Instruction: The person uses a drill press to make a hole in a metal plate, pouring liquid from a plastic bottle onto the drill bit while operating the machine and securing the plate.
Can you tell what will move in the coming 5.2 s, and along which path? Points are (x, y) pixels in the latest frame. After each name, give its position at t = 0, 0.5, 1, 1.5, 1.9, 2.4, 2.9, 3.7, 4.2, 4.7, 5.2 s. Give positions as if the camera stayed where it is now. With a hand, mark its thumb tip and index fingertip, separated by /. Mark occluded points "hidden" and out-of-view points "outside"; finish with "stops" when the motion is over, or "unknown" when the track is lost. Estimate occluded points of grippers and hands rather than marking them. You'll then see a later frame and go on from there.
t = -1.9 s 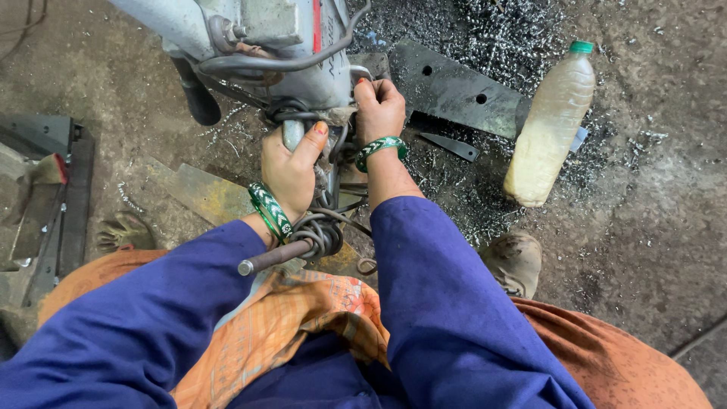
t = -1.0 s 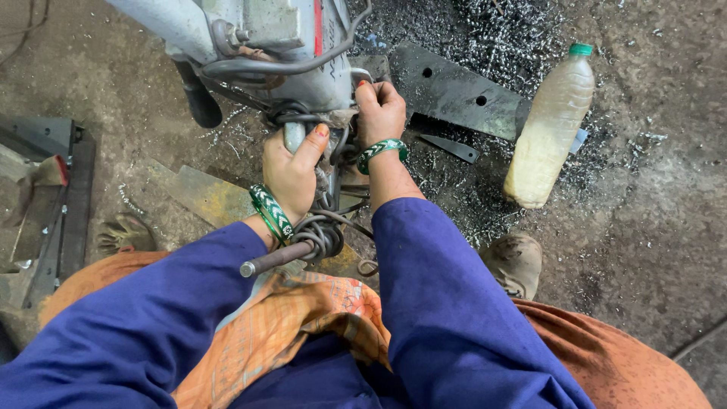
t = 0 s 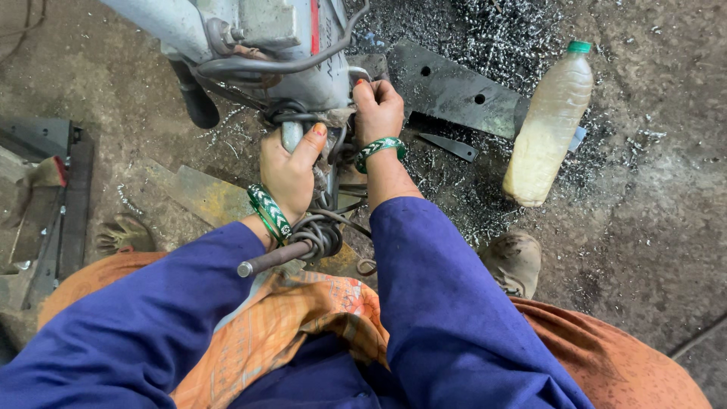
right hand: (362, 83)/(361, 97) (362, 83)/(361, 96) (362, 83)/(361, 96) (362, 83)/(361, 96) (362, 83)/(361, 96) (362, 83)/(361, 95) (362, 83)/(361, 95) (362, 84)/(361, 97) (362, 84)/(361, 97) (417, 90)/(426, 96) (509, 156)/(550, 158)

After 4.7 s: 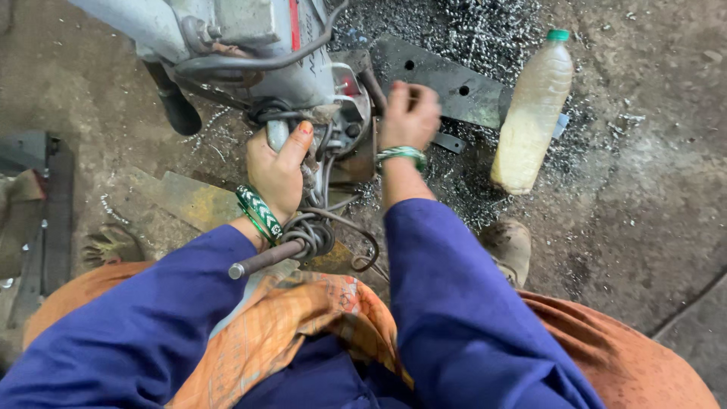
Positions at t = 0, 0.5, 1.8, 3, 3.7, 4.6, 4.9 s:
plastic bottle with green cap: (533, 114) (527, 103) (443, 32) (438, 31) (438, 33) (428, 49) (440, 61)
right hand: (403, 85)/(412, 91) (497, 147)/(537, 146) (446, 52)/(445, 49) (442, 61)/(439, 53) (441, 60)/(439, 54) (443, 97)/(444, 71) (417, 121)/(450, 104)

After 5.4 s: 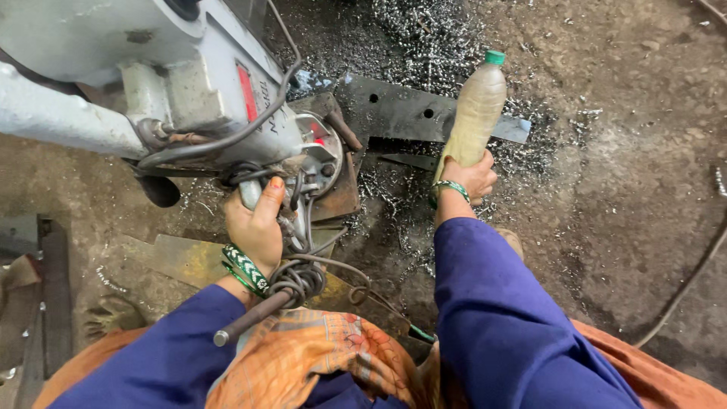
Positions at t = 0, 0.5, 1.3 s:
plastic bottle with green cap: (473, 123) (477, 124) (491, 119)
right hand: (447, 161)/(485, 151) (447, 161)/(494, 157) (458, 160)/(504, 155)

